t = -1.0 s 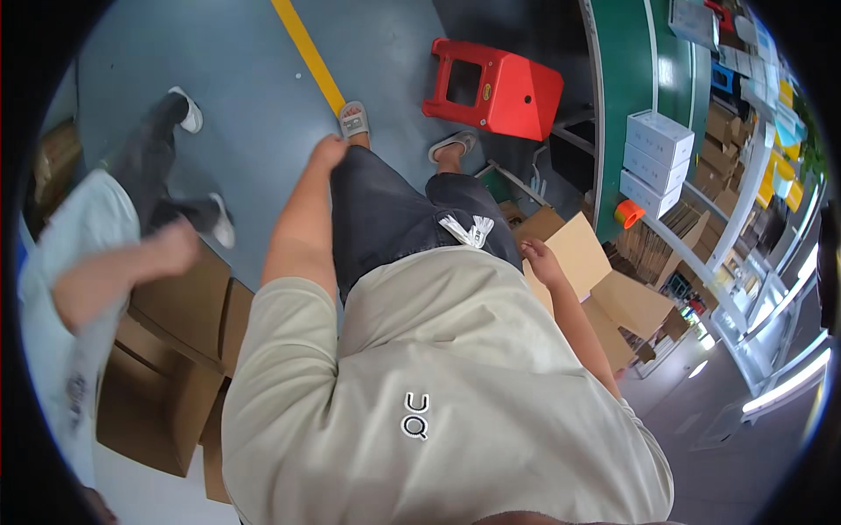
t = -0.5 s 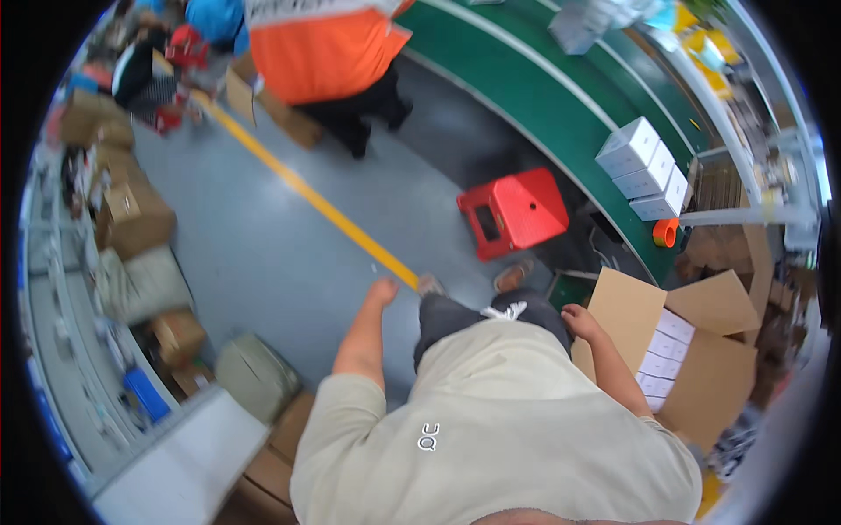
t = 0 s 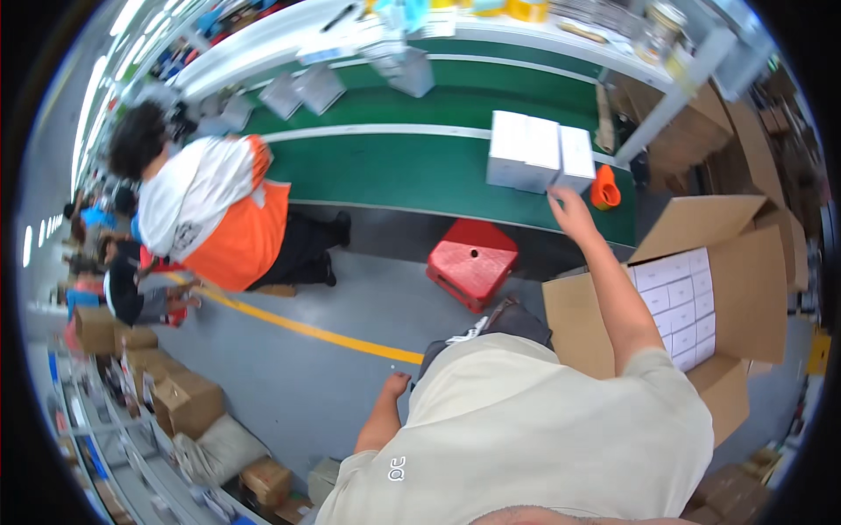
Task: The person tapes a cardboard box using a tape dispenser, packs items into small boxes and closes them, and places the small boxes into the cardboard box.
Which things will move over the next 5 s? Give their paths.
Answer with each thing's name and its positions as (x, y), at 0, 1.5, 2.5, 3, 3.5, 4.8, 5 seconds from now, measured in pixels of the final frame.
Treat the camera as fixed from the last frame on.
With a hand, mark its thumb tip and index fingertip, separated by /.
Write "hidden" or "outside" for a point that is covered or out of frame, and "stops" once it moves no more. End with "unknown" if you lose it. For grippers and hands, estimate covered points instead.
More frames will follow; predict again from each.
row of small white boxes: (539, 154) (539, 154) (539, 154) (539, 154) (516, 149) (698, 353) (695, 341)
small white box: hidden hidden hidden (379, 112) (437, 136) (694, 230) (701, 247)
left hand: (408, 376)/(403, 377) (436, 64)/(436, 54) (346, 93)/(338, 84) (380, 101)/(366, 89) (445, 140)/(424, 131) (635, 248)/(646, 218) (663, 251)/(666, 228)

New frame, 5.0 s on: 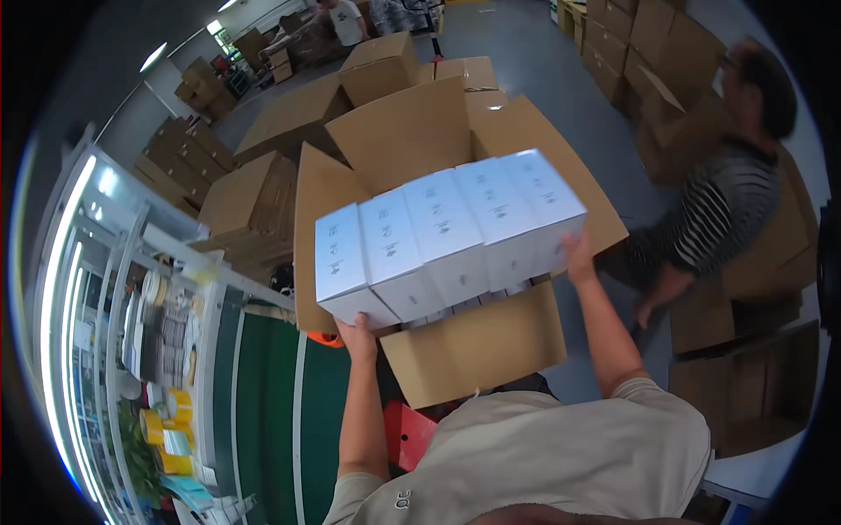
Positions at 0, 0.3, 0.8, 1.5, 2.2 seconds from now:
row of small white boxes: (449, 236) (454, 265) (454, 292) stops
small white box: (347, 265) (377, 283) (392, 302) stops
left hand: (358, 314)/(343, 296) (373, 306)/(362, 300) (390, 313)/(371, 308) (430, 281)/(418, 271) (446, 315)/(429, 294)
right hand: (565, 234)/(568, 213) (532, 240)/(533, 232) (510, 265)/(515, 254) (480, 255)/(490, 258) (482, 282)/(469, 262)

